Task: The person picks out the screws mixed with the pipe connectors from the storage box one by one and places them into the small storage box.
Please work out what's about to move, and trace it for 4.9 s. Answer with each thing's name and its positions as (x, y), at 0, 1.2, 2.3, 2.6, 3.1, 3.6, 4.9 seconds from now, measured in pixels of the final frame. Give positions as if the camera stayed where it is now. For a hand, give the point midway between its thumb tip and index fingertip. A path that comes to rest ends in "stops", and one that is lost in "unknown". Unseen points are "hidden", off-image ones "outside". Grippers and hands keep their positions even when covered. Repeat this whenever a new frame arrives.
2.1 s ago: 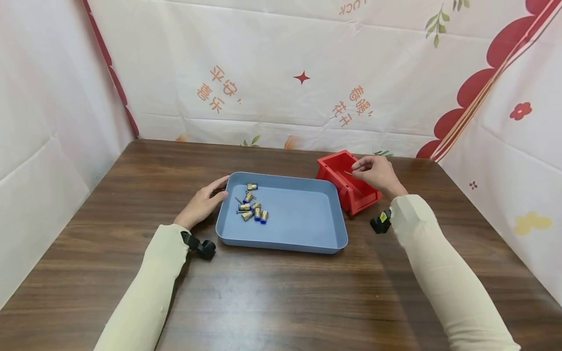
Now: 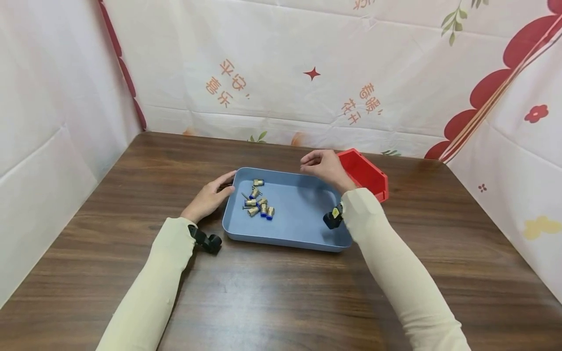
small metal screw: hidden hidden (258, 191) (262, 187) (292, 176) (334, 164) hidden
right hand: (310, 166) (266, 188) (268, 193) (274, 189) (304, 177) (349, 166) (371, 174)

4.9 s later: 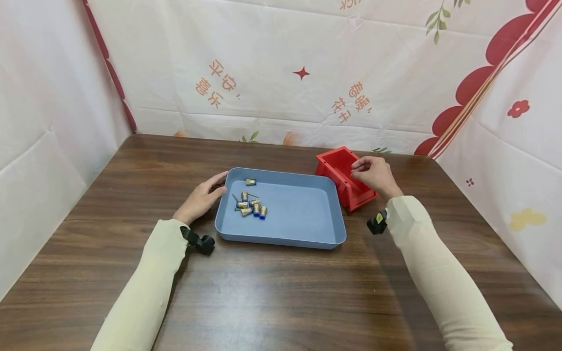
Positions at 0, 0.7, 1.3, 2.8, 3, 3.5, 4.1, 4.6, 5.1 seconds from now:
small metal screw: (254, 195) (254, 195) (254, 195) (254, 195) (254, 195) (254, 195) (255, 195) (264, 188) (302, 170)
right hand: (361, 171) (346, 164) (312, 168) (264, 193) (263, 193) (264, 194) (265, 195) (277, 187) (315, 169)

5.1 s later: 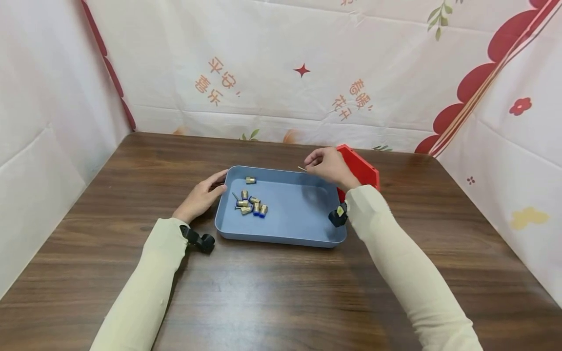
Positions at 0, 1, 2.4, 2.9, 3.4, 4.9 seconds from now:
small metal screw: (302, 169) (351, 169) hidden hidden hidden hidden
right hand: (315, 167) (364, 168) (349, 163) (316, 165) (289, 171) (245, 194)

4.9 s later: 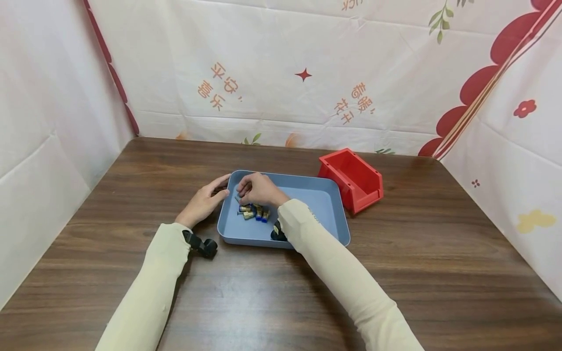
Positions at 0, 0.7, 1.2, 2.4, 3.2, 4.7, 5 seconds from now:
small metal screw: (238, 200) (243, 198) (247, 195) (275, 187) (303, 177) (352, 173) (352, 174)
right hand: (247, 198) (254, 199) (258, 196) (287, 189) (314, 177) (366, 173) (366, 174)

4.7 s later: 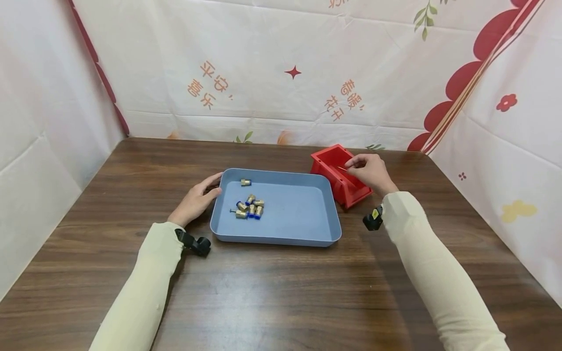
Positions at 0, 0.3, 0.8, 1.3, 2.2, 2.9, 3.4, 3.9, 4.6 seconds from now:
right hand: (356, 168) (356, 169) (355, 169) (349, 163) (298, 169) (269, 183) (255, 187) (243, 199) (238, 209)

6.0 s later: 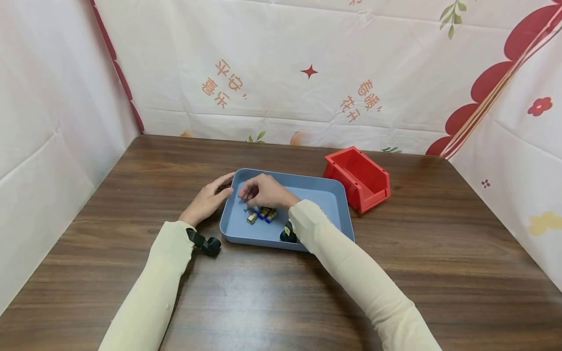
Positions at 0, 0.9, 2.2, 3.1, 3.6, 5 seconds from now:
small metal screw: (243, 201) (245, 195) (343, 170) (365, 172) hidden hidden
right hand: (253, 203) (257, 195) (354, 167) (377, 171) (376, 172) (371, 177)

